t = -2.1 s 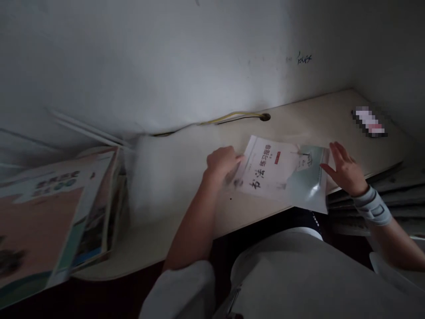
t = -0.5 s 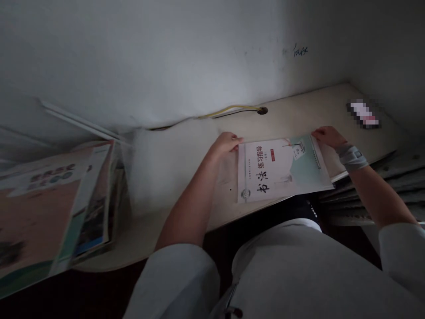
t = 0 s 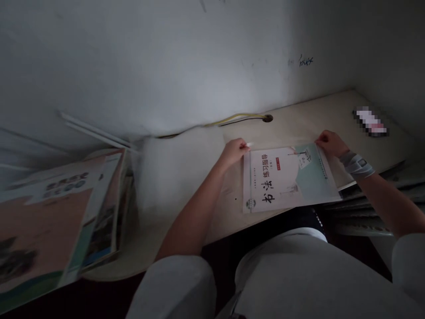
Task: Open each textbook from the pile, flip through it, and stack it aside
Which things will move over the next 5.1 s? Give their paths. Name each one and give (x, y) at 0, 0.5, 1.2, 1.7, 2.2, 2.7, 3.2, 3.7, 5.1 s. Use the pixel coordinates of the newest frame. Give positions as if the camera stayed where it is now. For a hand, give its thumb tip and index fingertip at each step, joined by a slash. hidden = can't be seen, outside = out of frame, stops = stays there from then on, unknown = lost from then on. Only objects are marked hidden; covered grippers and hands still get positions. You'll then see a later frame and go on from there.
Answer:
white and teal calligraphy book in clear cover: (287, 177) (287, 174) (284, 172) (286, 173) (284, 169) (284, 172) (284, 168) (284, 173) (285, 173)
left hand: (248, 149)/(247, 150) (245, 149)/(246, 148) (297, 192)/(292, 171) (257, 159)/(254, 149) (239, 146)/(238, 144) (239, 149)/(232, 139) (235, 150)/(235, 148) unknown
right hand: (317, 142)/(319, 143) (313, 138)/(310, 137) (304, 133)/(307, 127) (305, 138)/(307, 137) (312, 127)/(311, 129) (310, 133)/(311, 127) (314, 129)/(315, 127) (308, 136)/(313, 140) (288, 140)/(289, 140)

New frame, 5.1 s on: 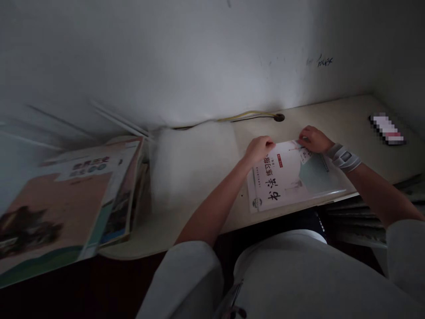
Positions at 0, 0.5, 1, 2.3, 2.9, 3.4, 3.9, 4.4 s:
white and teal calligraphy book in clear cover: (292, 175) (292, 178) (287, 177) (295, 176) (290, 167) (291, 164) (311, 142) (315, 123)
left hand: (273, 146)/(273, 147) (271, 147)/(268, 150) (283, 153)/(281, 148) (283, 153)/(277, 142) (303, 186)/(298, 165) (282, 198)/(280, 172) (311, 166)/(304, 147) (320, 143)/(311, 128)
right hand: (297, 141)/(298, 141) (296, 142)/(300, 143) (288, 149)/(286, 146) (288, 141)/(296, 147) (286, 151)/(283, 141) (294, 148)/(294, 137) (337, 149)/(337, 145) (343, 125)/(343, 122)

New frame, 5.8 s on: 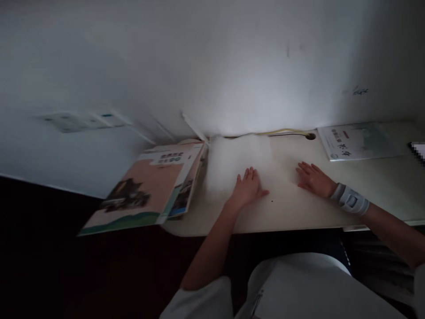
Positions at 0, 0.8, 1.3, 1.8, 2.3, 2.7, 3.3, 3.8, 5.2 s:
pink history textbook: (143, 186) (143, 186) (143, 186) (143, 186) (143, 186) (143, 186) (163, 185) (205, 145) (280, 183)
clear plastic book cover: (244, 173) (240, 184) (248, 185) (241, 194) (274, 187) (262, 190) (287, 182) stops
left hand: (267, 190)/(258, 171) (284, 208)/(283, 194) (201, 215)/(204, 211) unknown
right hand: (299, 183)/(295, 171) (283, 201)/(274, 188) (293, 226)/(289, 207) (289, 245)/(281, 235) (351, 213)/(339, 206) (351, 220)/(337, 212) (337, 218)/(328, 207) (290, 217)/(285, 185) (327, 165)/(329, 170)

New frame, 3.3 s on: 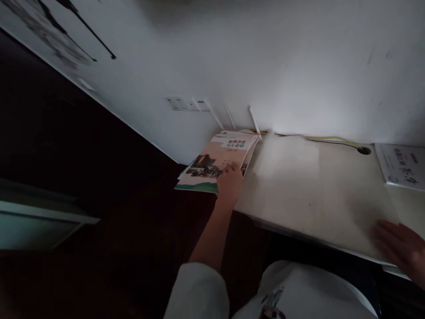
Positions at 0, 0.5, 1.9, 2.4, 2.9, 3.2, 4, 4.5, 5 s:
pink history textbook: (218, 161) (273, 140) (329, 186) (326, 189) (315, 188) (315, 189) (312, 190) stops
clear plastic book cover: (315, 195) (315, 195) (315, 195) (315, 195) (315, 195) (315, 195) (315, 195) (315, 195) (325, 193)
left hand: (241, 173)/(237, 166) (251, 160)/(252, 159) (272, 178)/(272, 176) (330, 223)/(331, 196) (341, 220)/(349, 217) (340, 228)/(350, 224) (333, 228)/(346, 230) (333, 228)/(345, 230) (327, 234)/(341, 237)
right hand: (382, 248)/(372, 232) (332, 224)/(333, 192) (383, 184)/(383, 191) (362, 183)/(359, 185) (360, 222)/(374, 205) (372, 217)/(372, 205) (377, 226)/(374, 222) (382, 231)/(374, 223) (365, 242)/(363, 231)

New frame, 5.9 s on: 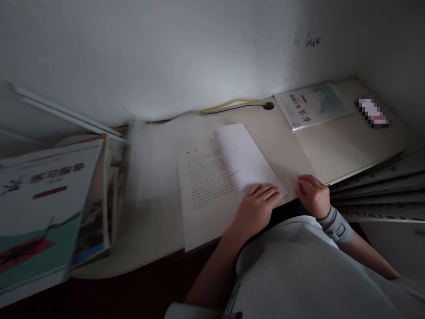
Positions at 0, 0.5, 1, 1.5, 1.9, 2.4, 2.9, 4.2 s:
pink history textbook: (230, 181) (235, 177) (236, 178) (234, 175) (236, 176) (243, 175) (247, 176) (254, 178)
clear plastic book cover: (244, 175) (252, 171) (255, 170) (252, 166) (250, 170) (256, 168) (253, 173) (259, 173)
left hand: (272, 203)/(281, 198) (280, 162)/(282, 158) (277, 153)/(278, 156) (281, 154)/(289, 146) (278, 186)/(268, 166) (295, 179)/(288, 162) (301, 202)/(291, 176) (283, 160)/(280, 146)
right hand: (300, 184)/(295, 186) (305, 172)/(302, 170) (292, 152)/(290, 139) (290, 170)/(292, 146) (298, 171)/(294, 165) (308, 165)/(302, 156) (297, 151)/(294, 137) (288, 160)/(282, 149)

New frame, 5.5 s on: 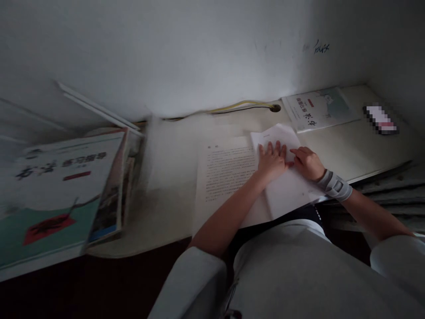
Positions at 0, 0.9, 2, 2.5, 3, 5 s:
pink history textbook: (259, 179) (262, 176) (261, 175) (262, 175) (261, 176) (269, 171)
left hand: (292, 162)/(285, 146) (258, 144)/(253, 136) (262, 148)/(256, 136) (263, 148)/(255, 136) (263, 147)/(254, 135) (264, 155)/(254, 141)
right hand: (296, 157)/(288, 152) (273, 181)/(271, 154) (303, 205)/(293, 199) (296, 204)/(286, 196) (301, 206)/(293, 194) unknown

